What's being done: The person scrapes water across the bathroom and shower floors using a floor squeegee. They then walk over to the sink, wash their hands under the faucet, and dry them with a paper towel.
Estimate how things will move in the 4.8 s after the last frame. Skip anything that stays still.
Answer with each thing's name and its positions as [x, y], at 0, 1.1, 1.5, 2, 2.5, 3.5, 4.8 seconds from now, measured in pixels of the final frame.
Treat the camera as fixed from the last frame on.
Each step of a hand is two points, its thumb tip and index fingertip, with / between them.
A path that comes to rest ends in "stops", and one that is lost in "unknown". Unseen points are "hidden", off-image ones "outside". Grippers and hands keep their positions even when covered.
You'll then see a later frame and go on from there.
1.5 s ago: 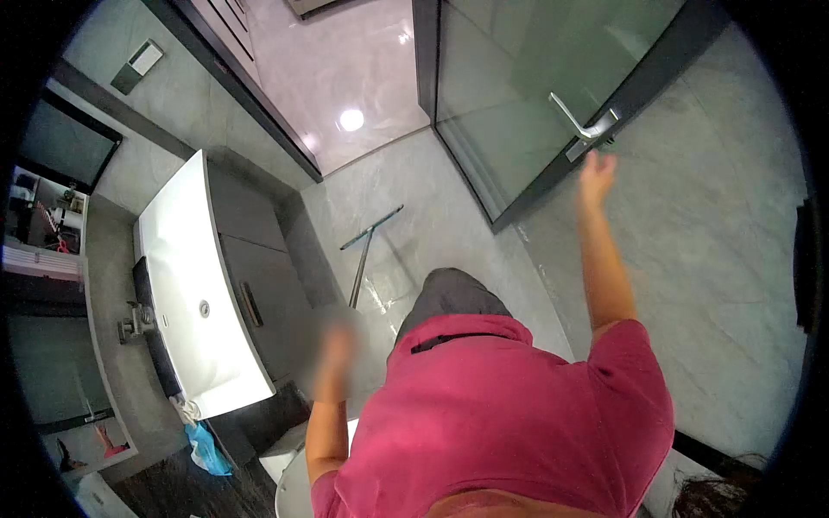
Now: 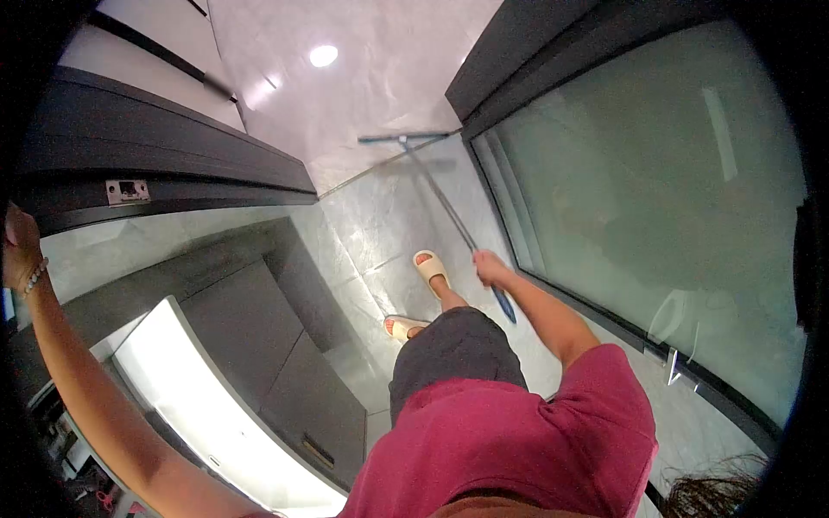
long-handled floor squeegee: [444, 205] [354, 194] [418, 248] [451, 182] [411, 213] [364, 249] [296, 290]
right hand: [476, 272]/[475, 263] [398, 242]/[401, 240] [453, 291]/[458, 305] [439, 191]/[439, 194] [397, 266]/[401, 263] [365, 285]/[372, 285] [329, 327]/[331, 326]

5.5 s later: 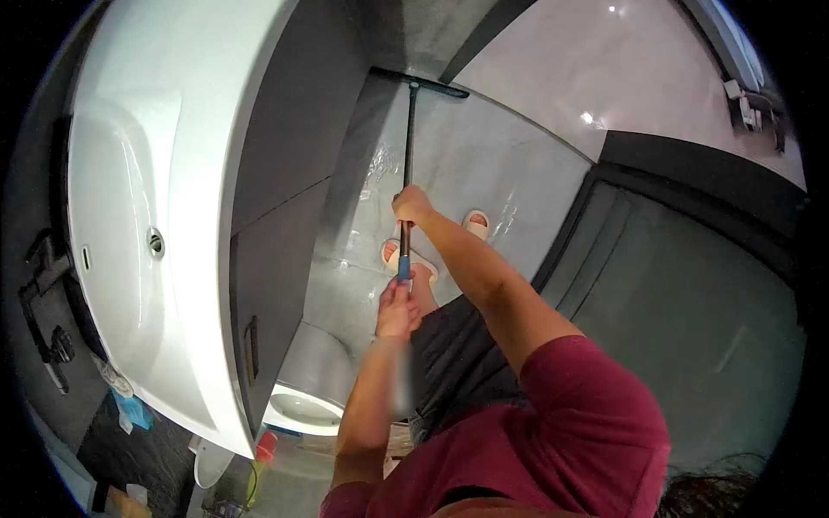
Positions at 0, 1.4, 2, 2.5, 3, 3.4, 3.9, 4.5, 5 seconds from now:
long-handled floor squeegee: [409, 158] [492, 289] [437, 349] [454, 396] [505, 388] [436, 385] [464, 351] [342, 345] [373, 248]
left hand: [403, 291]/[412, 288] [459, 386]/[463, 381] [388, 442]/[389, 439] [395, 468]/[393, 457] [463, 426]/[459, 422] [388, 456]/[385, 445] [414, 412]/[411, 402] [330, 434]/[330, 425] [378, 353]/[381, 352]
right hand: [396, 231]/[397, 228] [461, 301]/[460, 303] [404, 373]/[404, 376] [415, 413]/[404, 414] [466, 387]/[466, 389] [396, 400]/[388, 405] [423, 358]/[420, 363] [325, 367]/[324, 380] [363, 288]/[369, 297]

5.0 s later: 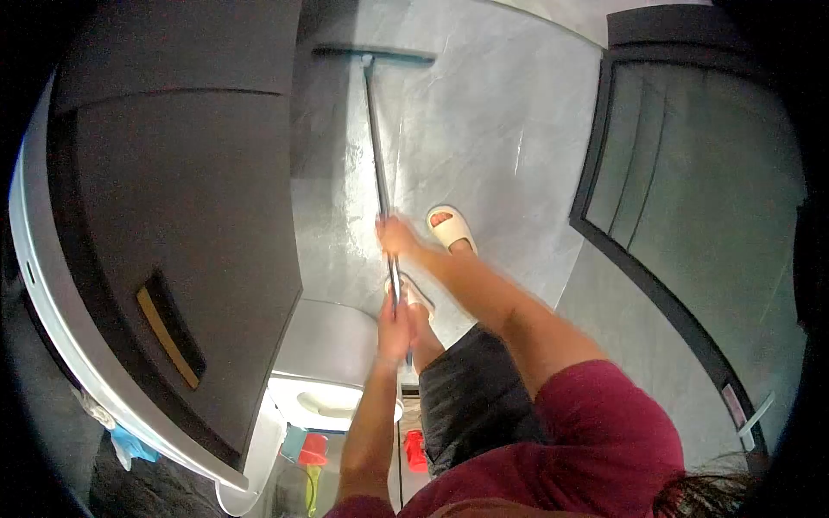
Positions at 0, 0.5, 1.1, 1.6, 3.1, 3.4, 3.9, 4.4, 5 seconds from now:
long-handled floor squeegee: [380, 168] [311, 201] [329, 243] [352, 287] [464, 279] [354, 308] [373, 332] [384, 344] [331, 340]
left hand: [406, 302]/[410, 301] [367, 322]/[374, 319] [382, 292]/[390, 291] [412, 341]/[409, 331] [471, 420]/[469, 421] [470, 417]/[470, 415] [443, 421]/[444, 418] [430, 417]/[432, 415] [447, 422]/[451, 419]
right hand: [376, 224]/[385, 236] [333, 272]/[342, 252] [351, 270]/[349, 249] [386, 314]/[386, 291] [559, 298]/[552, 282] [413, 313]/[413, 304] [462, 359]/[458, 341] [457, 377]/[455, 365] [397, 364]/[404, 348]

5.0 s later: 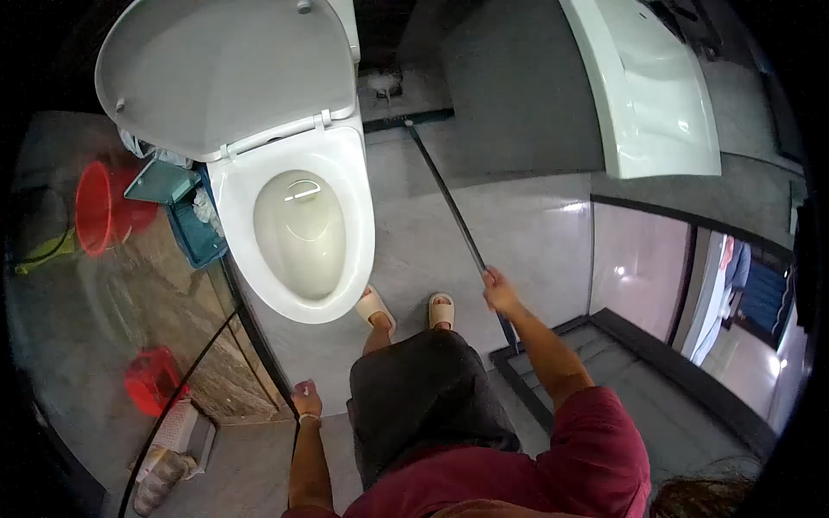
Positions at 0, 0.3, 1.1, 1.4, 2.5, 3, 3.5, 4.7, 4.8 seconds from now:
long-handled floor squeegee: [452, 205] [468, 224] [403, 344] [329, 357] [337, 407] [433, 335] [355, 430] [421, 417] [424, 402]
left hand: [309, 382]/[308, 384] [346, 388]/[344, 391] [506, 412]/[505, 412] [550, 397]/[552, 397] [547, 399]/[549, 395] [530, 401]/[532, 395] [562, 382]/[564, 378] [562, 376]/[564, 370] [560, 385]/[561, 379]
right hand: [484, 274]/[483, 274] [504, 288]/[504, 286] [463, 324]/[453, 315] [371, 339]/[380, 333] [358, 388]/[372, 379] [492, 311]/[492, 293] [372, 416]/[380, 411] [422, 400]/[416, 390] [429, 384]/[422, 373]

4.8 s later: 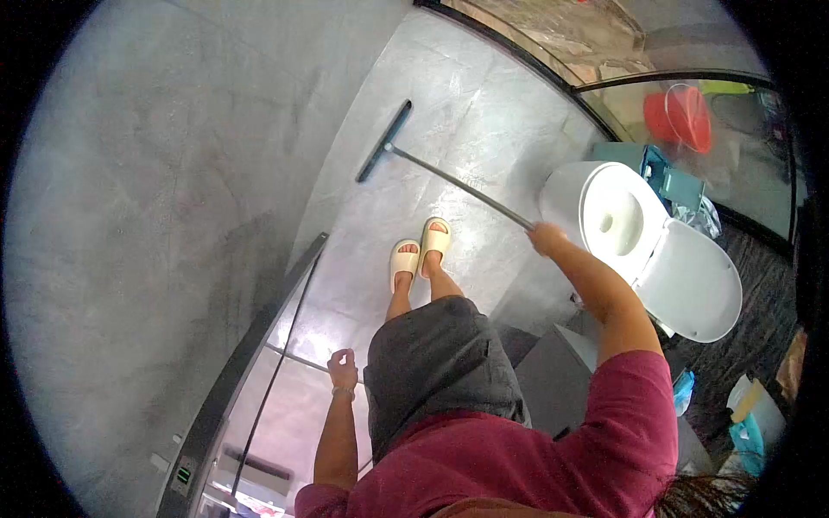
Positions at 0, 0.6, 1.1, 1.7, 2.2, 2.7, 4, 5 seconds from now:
long-handled floor squeegee: [460, 185] [445, 221] [560, 318] [507, 178] [539, 332] [535, 108] [524, 223] [543, 271]
left hand: [349, 352]/[348, 353] [324, 336]/[320, 336] [337, 319]/[330, 318] [335, 315]/[328, 315] [344, 290]/[334, 289] [353, 243]/[344, 247] [408, 2]/[393, 3] [604, 97]/[597, 87]
right hand: [529, 233]/[539, 235] [498, 269]/[502, 268] [581, 374]/[583, 379] [521, 239]/[521, 246] [550, 392]/[545, 399] [544, 162]/[538, 172] [500, 281]/[479, 297] [515, 257]/[497, 246]

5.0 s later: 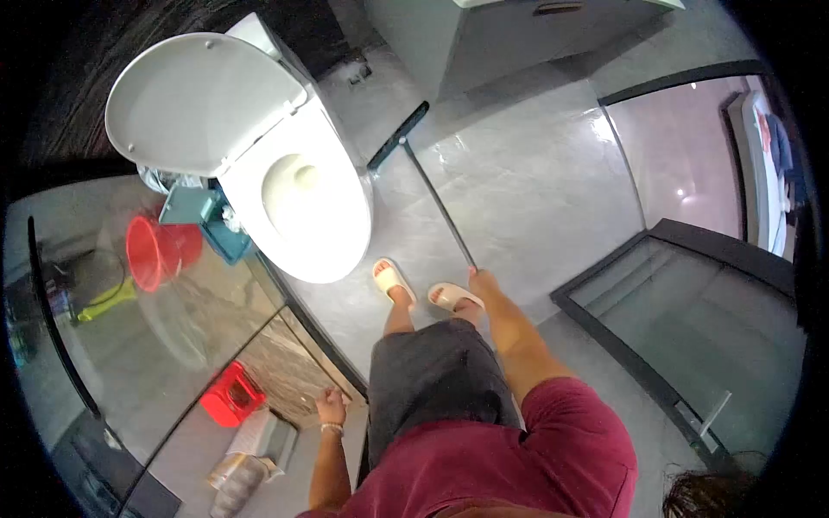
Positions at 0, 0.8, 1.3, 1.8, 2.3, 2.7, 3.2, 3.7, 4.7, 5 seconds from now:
long-handled floor squeegee: [440, 207] [464, 242] [398, 99] [399, 114] [392, 88] [400, 77] [382, 107] [390, 99] [394, 71] [405, 69]
left hand: [336, 389]/[335, 391] [303, 354]/[302, 356] [319, 341]/[321, 347] [343, 313]/[344, 319] [353, 325]/[355, 333] [371, 354]/[375, 359] [352, 350]/[356, 355] [345, 368]/[348, 371] [359, 308]/[357, 314] [349, 297]/[348, 303]
right hand: [471, 264]/[477, 277] [493, 314]/[499, 327] [436, 150]/[445, 167] [428, 157]/[437, 175] [386, 121]/[380, 132] [386, 99]/[385, 99] [371, 157]/[373, 163] [391, 147]/[384, 163] [417, 85]/[418, 92] [431, 91]/[428, 97]

